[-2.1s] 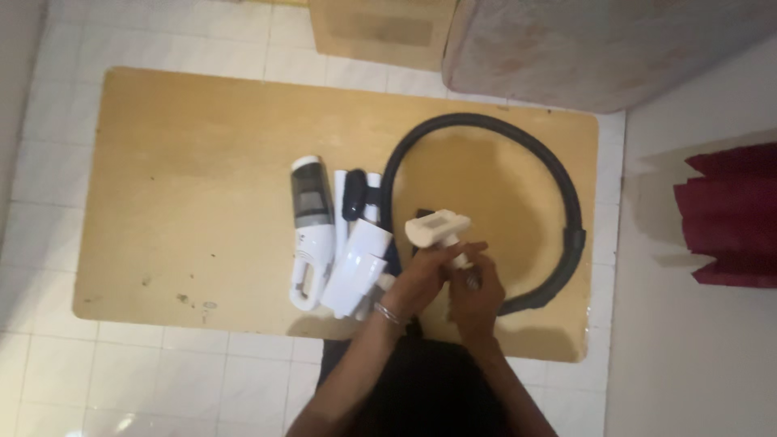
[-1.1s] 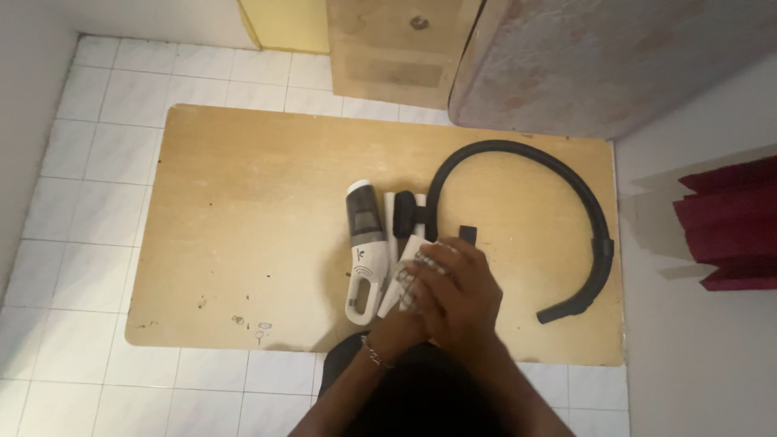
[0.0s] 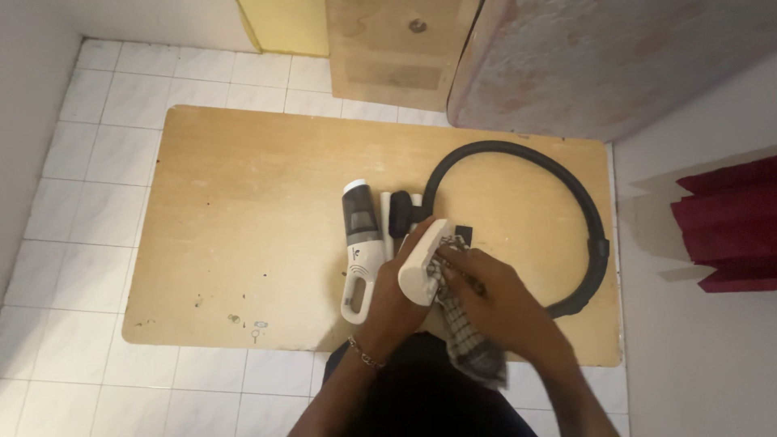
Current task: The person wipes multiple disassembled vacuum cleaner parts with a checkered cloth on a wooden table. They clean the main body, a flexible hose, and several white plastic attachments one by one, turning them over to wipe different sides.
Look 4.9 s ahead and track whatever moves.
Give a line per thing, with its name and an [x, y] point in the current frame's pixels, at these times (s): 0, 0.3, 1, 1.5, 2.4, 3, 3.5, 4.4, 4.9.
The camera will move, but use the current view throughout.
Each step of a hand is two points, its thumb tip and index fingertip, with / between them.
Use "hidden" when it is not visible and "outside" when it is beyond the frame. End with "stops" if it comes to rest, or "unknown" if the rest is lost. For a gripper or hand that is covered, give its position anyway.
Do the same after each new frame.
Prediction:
white T-shaped vacuum nozzle: [425, 261] [426, 258] [414, 251] [440, 271] [431, 275] [442, 275] [436, 267] [426, 255] [439, 282]
checkered cloth: [465, 318] [466, 347] [462, 253] [503, 243] [470, 242] [471, 234] [440, 283] [451, 301] [454, 285]
left hand: [438, 268]/[433, 218] [447, 259]/[439, 206] [443, 263]/[439, 233] [452, 288]/[449, 269] [458, 292]/[460, 275] [457, 297]/[461, 272] [446, 297]/[444, 239] [429, 291]/[395, 225] [428, 294]/[430, 229]
right hand: [451, 273]/[442, 248] [446, 286]/[435, 263] [458, 284]/[460, 267] [500, 229]/[501, 240] [464, 243]/[465, 240] [481, 230]/[480, 236] [434, 288]/[440, 278] [427, 304]/[425, 279] [442, 284]/[444, 265]

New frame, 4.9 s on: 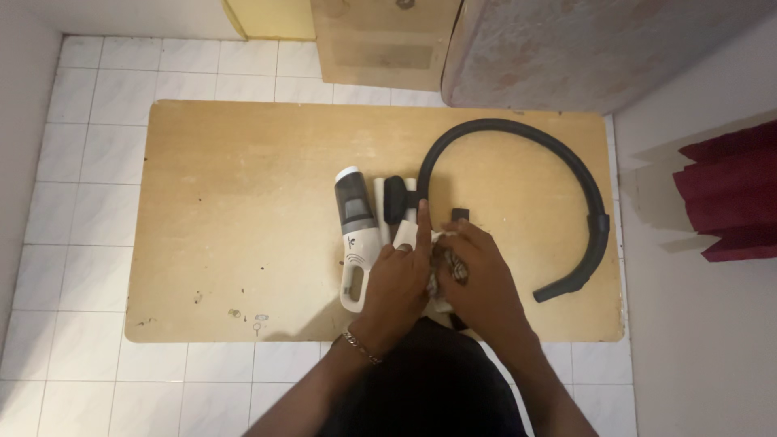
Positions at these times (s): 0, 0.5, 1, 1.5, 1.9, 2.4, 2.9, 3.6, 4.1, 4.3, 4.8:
white T-shaped vacuum nozzle: [433, 261] [452, 331] [438, 303] [429, 254] [443, 278] [439, 331] [419, 303] [378, 232] [411, 230] [389, 233] [419, 235]
checkered cloth: [448, 263] [484, 299] [474, 301] [452, 278] [459, 251] [437, 253] [438, 251] [467, 277] [413, 251] [409, 265] [414, 252]
left hand: [423, 274]/[421, 209] [439, 307]/[474, 270] [410, 268]/[384, 229] [405, 241]/[409, 223] [429, 236]/[433, 234] [434, 278]/[445, 259] [394, 246]/[409, 239] [344, 208]/[345, 204] [384, 222]/[399, 211] [354, 217]/[379, 220] [388, 234]/[405, 226]
right hand: [436, 263]/[437, 244] [457, 285]/[436, 278] [453, 273]/[454, 265] [460, 259]/[451, 239] [473, 244]/[457, 231] [424, 244]/[421, 237] [431, 260]/[438, 245] [494, 241]/[473, 237] [415, 259]/[423, 238] [404, 272]/[413, 255] [409, 267]/[414, 239]

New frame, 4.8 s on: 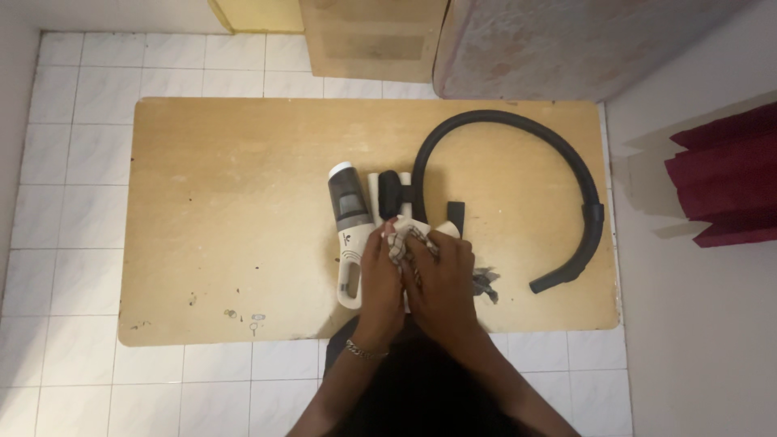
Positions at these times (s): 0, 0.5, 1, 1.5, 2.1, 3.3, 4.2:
white T-shaped vacuum nozzle: [415, 231] [407, 244] [400, 255] [437, 226] [451, 212] [432, 218] [432, 218]
checkered cloth: [410, 249] [425, 251] [430, 284] [566, 315] [557, 315] [458, 316] [301, 261]
black flexible vacuum hose: [498, 117] [498, 117] [498, 117] [507, 112] [493, 114] [415, 28] [276, 89]
left hand: [384, 230]/[402, 221] [397, 244]/[422, 242] [382, 233]/[398, 230] [445, 210]/[420, 203] [466, 206]/[445, 195] [490, 217]/[494, 214] [334, 206]/[366, 205]
right hand: [406, 264]/[411, 235] [424, 249]/[429, 227] [436, 296]/[434, 283] [561, 271]/[557, 292] [549, 274]/[552, 289] [469, 268]/[453, 269] [313, 273]/[304, 238]

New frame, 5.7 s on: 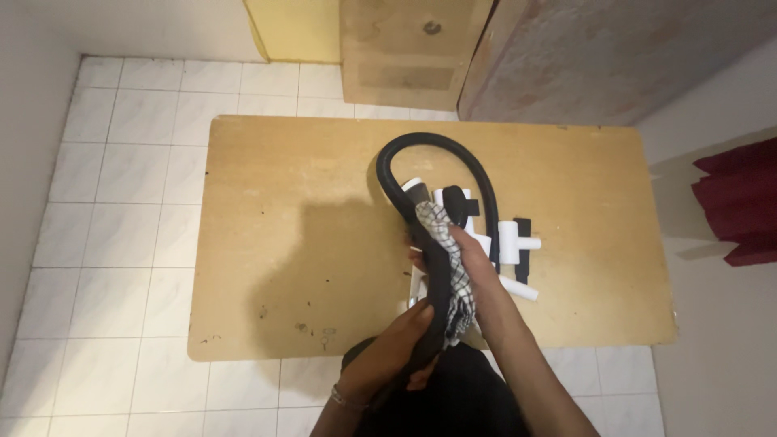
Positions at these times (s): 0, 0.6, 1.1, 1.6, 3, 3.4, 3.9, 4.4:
checkered cloth: [449, 267] [427, 238] [459, 228] [492, 231] [513, 235] [479, 295] [500, 358] [542, 357]
black flexible vacuum hose: [407, 140] [410, 111] [437, 101] [538, 98] [586, 172] [593, 172] [585, 170] [572, 176]
left hand: [428, 307]/[448, 313] [440, 317]/[415, 278] [450, 317]/[439, 303] [462, 302]/[449, 286] [458, 247]/[498, 263] [459, 242]/[501, 257] [503, 276]/[537, 248] [525, 280]/[535, 262]
right hand: [449, 225]/[422, 229] [421, 253]/[449, 208] [444, 221]/[453, 211] [482, 220]/[469, 216] [511, 246]/[509, 227] [469, 313]/[469, 294] [505, 363]/[497, 347] [546, 367]/[548, 343]

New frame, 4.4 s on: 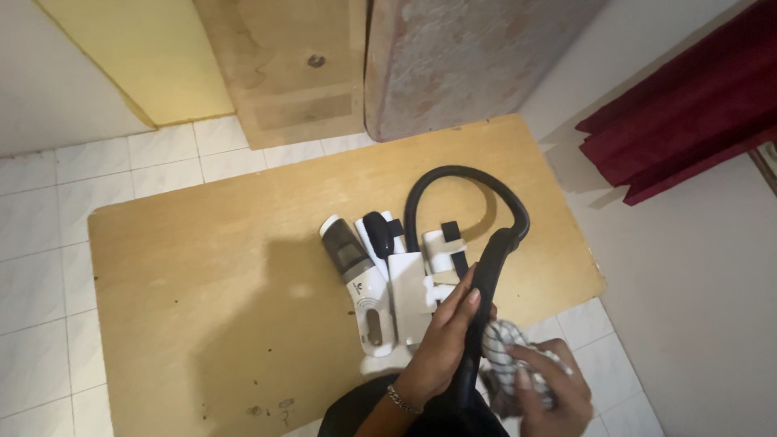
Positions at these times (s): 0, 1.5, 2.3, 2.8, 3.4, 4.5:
checkered cloth: [512, 361] [453, 375] [475, 262] [447, 308] [497, 296] [508, 316]
black flexible vacuum hose: [488, 181] [471, 169] [469, 176] [470, 178] [469, 171] [536, 150]
left hand: [476, 292]/[480, 268] [417, 269]/[447, 274] [431, 295]/[451, 285] [437, 312]/[446, 327] [470, 343]/[442, 319] [464, 264]/[480, 273]
right hand: [518, 369]/[514, 345] [454, 372]/[446, 341] [490, 229]/[493, 236] [449, 284]/[447, 283] [442, 309]/[453, 312] [511, 290]/[500, 296]

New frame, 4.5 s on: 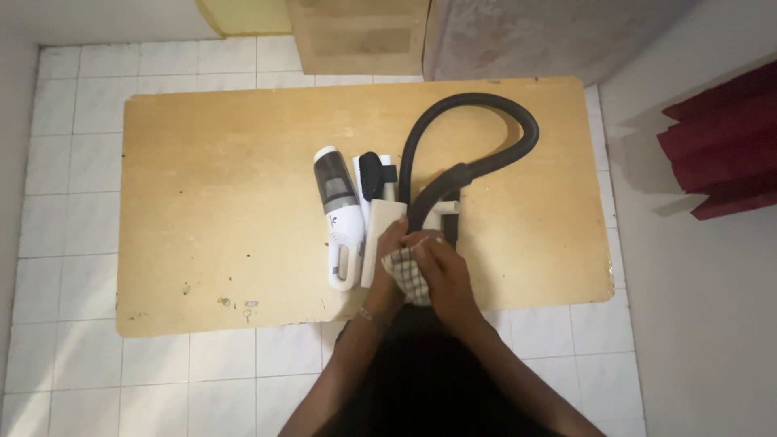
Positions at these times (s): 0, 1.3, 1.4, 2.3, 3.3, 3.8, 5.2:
checkered cloth: [407, 274] [417, 223] [420, 243] [491, 238] [515, 178] [419, 196] [454, 153]
black flexible vacuum hose: [510, 107] [503, 66] [511, 91] [483, 102] [468, 132] [480, 69] [493, 85]
left hand: [398, 216]/[413, 230] [400, 237]/[401, 237] [400, 237]/[401, 234] [409, 224]/[411, 212] [363, 251]/[365, 221] [385, 235]/[387, 209] [391, 275]/[392, 255]
right hand: [418, 249]/[407, 253] [414, 247]/[404, 247] [411, 261]/[403, 258] [523, 225]/[491, 217] [553, 170]/[531, 148] [469, 170]/[429, 164] [490, 96]/[483, 103]

